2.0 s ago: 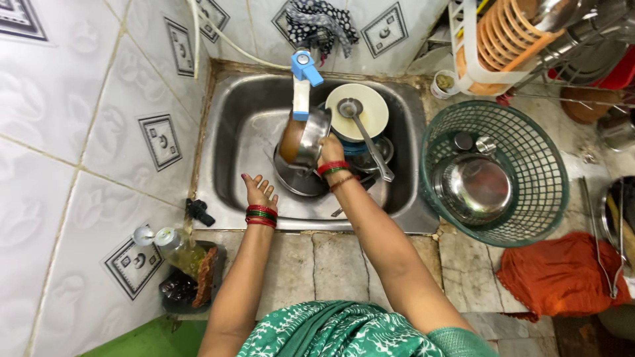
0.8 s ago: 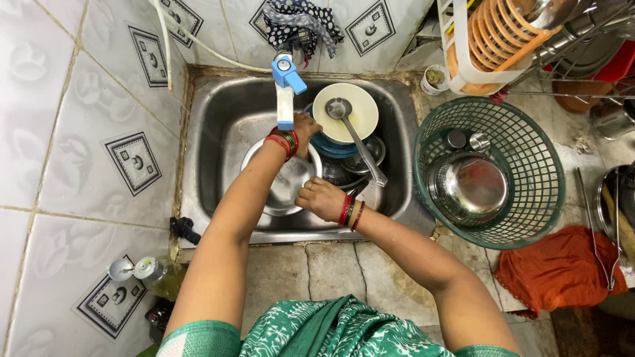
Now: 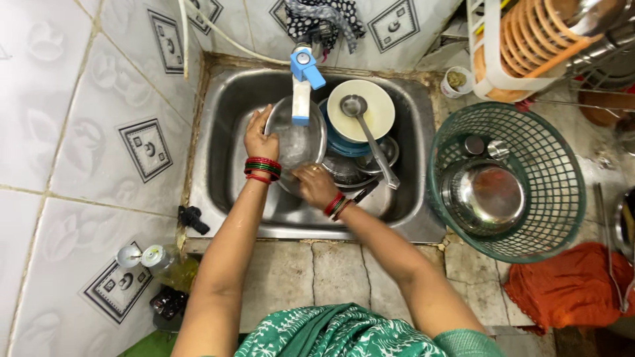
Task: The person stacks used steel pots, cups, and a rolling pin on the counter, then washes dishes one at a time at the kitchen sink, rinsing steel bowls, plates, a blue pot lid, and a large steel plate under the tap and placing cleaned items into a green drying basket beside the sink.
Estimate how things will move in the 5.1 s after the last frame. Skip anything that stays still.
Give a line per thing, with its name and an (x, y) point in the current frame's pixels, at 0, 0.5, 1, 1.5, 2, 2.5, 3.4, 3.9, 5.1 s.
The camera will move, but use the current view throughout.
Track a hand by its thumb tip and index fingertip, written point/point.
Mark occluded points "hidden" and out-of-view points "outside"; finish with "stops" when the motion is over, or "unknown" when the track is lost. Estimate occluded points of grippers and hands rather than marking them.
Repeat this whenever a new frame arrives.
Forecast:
steel pot with copper bottom: (297, 139) (307, 147) (304, 140) (310, 153) (316, 152) (322, 160) (511, 186) stops
steel ladle: (371, 139) (371, 139) (371, 139) (371, 139) (371, 139) (371, 139) (371, 139) (339, 156) (328, 173)
left hand: (269, 136)/(270, 109) (285, 144)/(291, 122) (287, 144)/(281, 121) (293, 145)/(301, 128) (302, 137)/(315, 123) (266, 160)/(276, 161) (299, 168)/(301, 169) (283, 128)/(279, 124) (309, 156)/(304, 126)
right hand: (304, 183)/(293, 170) (290, 153)/(290, 140) (300, 182)/(298, 168) (297, 193)/(292, 181) (285, 150)/(292, 149) (362, 161)/(355, 161) (424, 174)/(425, 163) (358, 186)/(354, 173) (348, 210)/(351, 187)

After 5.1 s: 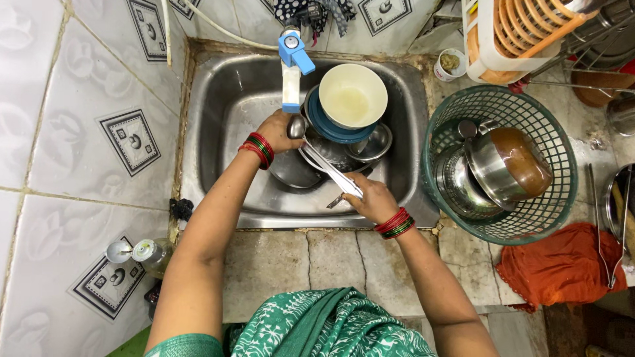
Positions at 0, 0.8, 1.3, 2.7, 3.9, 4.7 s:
steel ladle: (322, 160) (322, 159) (295, 149) (336, 188) (301, 159) (332, 152)
left hand: (302, 144)/(297, 113) (303, 126)/(293, 113) (294, 147)/(297, 146) (332, 196)/(326, 190) (287, 117)/(281, 121) (305, 121)/(299, 117)
right hand: (343, 197)/(346, 174) (348, 196)/(351, 174) (315, 175)/(319, 169) (356, 155)/(366, 138) (312, 166)/(308, 153) (334, 158)/(331, 144)

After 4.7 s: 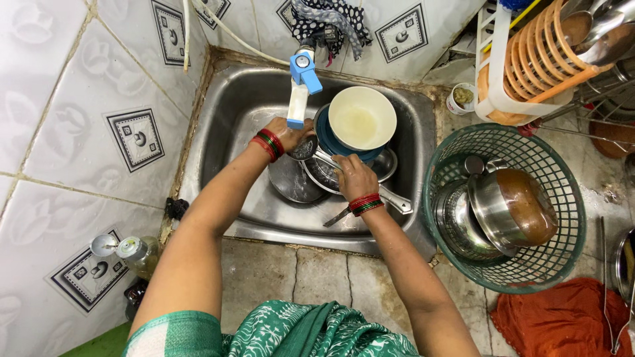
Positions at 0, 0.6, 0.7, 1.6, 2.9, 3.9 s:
steel ladle: (334, 166) (318, 160) (316, 158) (280, 120) (444, 179) (444, 179)
cream-white bowl: (362, 118) (362, 118) (362, 118) (362, 118) (362, 118) (298, 131)
left hand: (312, 133)/(307, 129) (295, 131)/(291, 131) (301, 130)/(295, 132) (264, 97)/(258, 82) (302, 167)/(303, 166) (252, 126)/(272, 133)
right hand: (336, 172)/(335, 158) (320, 170)/(323, 156) (318, 167)/(322, 155) (286, 154)/(292, 152) (384, 178)/(366, 167) (330, 135)/(336, 126)

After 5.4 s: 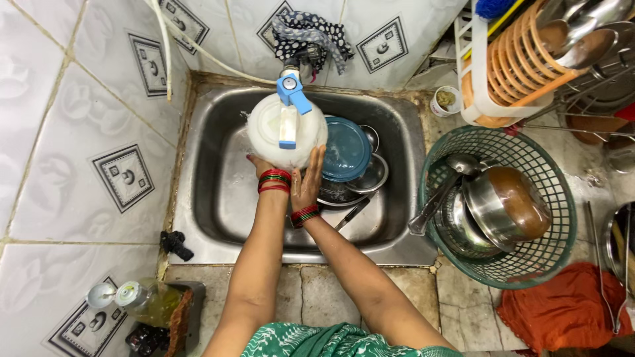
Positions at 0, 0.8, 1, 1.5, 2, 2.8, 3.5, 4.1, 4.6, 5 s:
cream-white bowl: (287, 131) (309, 173) (306, 171) (310, 169) (302, 158) (318, 168) (320, 175) (525, 202) (541, 212) (541, 212)
left hand: (248, 155)/(271, 145) (278, 161)/(278, 144) (279, 162)/(271, 139) (282, 186)/(289, 174) (280, 187)/(279, 187) (308, 207)/(304, 206) (281, 151)/(291, 153) (467, 218)/(462, 196) (324, 180)/(327, 182) (268, 187)/(272, 189)
right hand: (298, 167)/(316, 148) (345, 172)/(337, 169) (325, 185)/(322, 180) (337, 181)/(340, 161) (333, 169)/(336, 148) (349, 168)/(346, 162) (350, 182)/(362, 159) (565, 252)/(553, 232) (518, 248)/(502, 230) (338, 168)/(332, 176)

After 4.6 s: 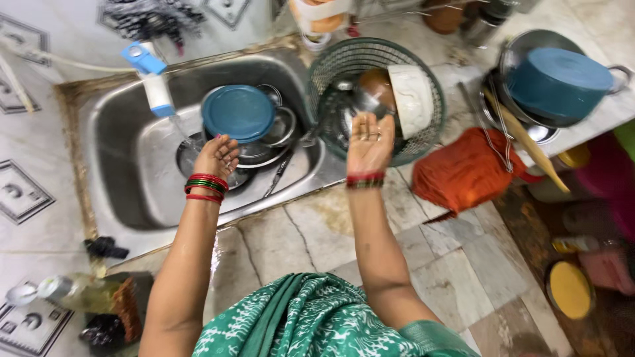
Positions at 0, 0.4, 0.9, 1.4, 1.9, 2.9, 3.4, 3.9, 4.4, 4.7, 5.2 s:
round blue lid: (238, 113) (231, 115) (226, 122) (198, 160) (205, 157) (166, 162) (210, 160) (213, 167) (209, 175) (203, 176) (168, 173)
left hand: (220, 135)/(226, 138) (183, 169)/(189, 171) (177, 164)/(181, 166) (151, 166)/(161, 165) (154, 177)/(173, 178) (111, 189)/(133, 186) (188, 165)/(181, 165) (198, 162)/(189, 159) (195, 167)/(186, 158) (182, 172)/(173, 168) (136, 184)/(131, 182)
right hand: (387, 122)/(377, 116) (243, 130)/(244, 141) (243, 145)/(238, 146) (229, 165)/(224, 163) (238, 153)/(236, 142) (203, 154)/(202, 136) (242, 146)/(234, 131) (199, 128)/(201, 118) (202, 129)/(203, 125) (214, 126)/(218, 122) (225, 175)/(230, 172)

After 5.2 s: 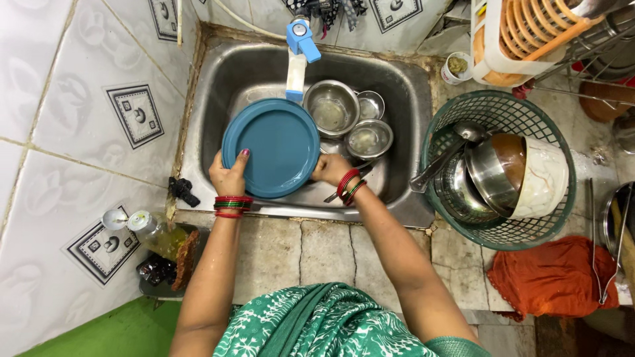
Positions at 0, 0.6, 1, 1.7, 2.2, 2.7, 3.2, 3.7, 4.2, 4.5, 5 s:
round blue lid: (271, 148) (295, 148) (311, 138) (354, 130) (350, 139) (347, 148) (327, 153) (327, 161) (340, 162) (342, 166) (343, 159)
left hand: (244, 149)/(240, 144) (257, 145)/(257, 146) (279, 123)/(278, 115) (317, 108)/(332, 111) (310, 115)/(324, 120) (304, 123)/(317, 126) (281, 134)/(292, 141) (285, 144)/(297, 153) (299, 142)/(308, 149) (303, 148)/(306, 158) (292, 143)/(303, 148)
right hand: (314, 168)/(320, 167) (334, 170)/(339, 156) (339, 165)/(341, 159) (375, 153)/(375, 155) (376, 165)/(378, 163) (378, 172)/(378, 173) (374, 177)/(370, 173) (368, 183)/(369, 175) (386, 181)/(383, 175) (389, 183)/(387, 176) (379, 182)/(388, 170)

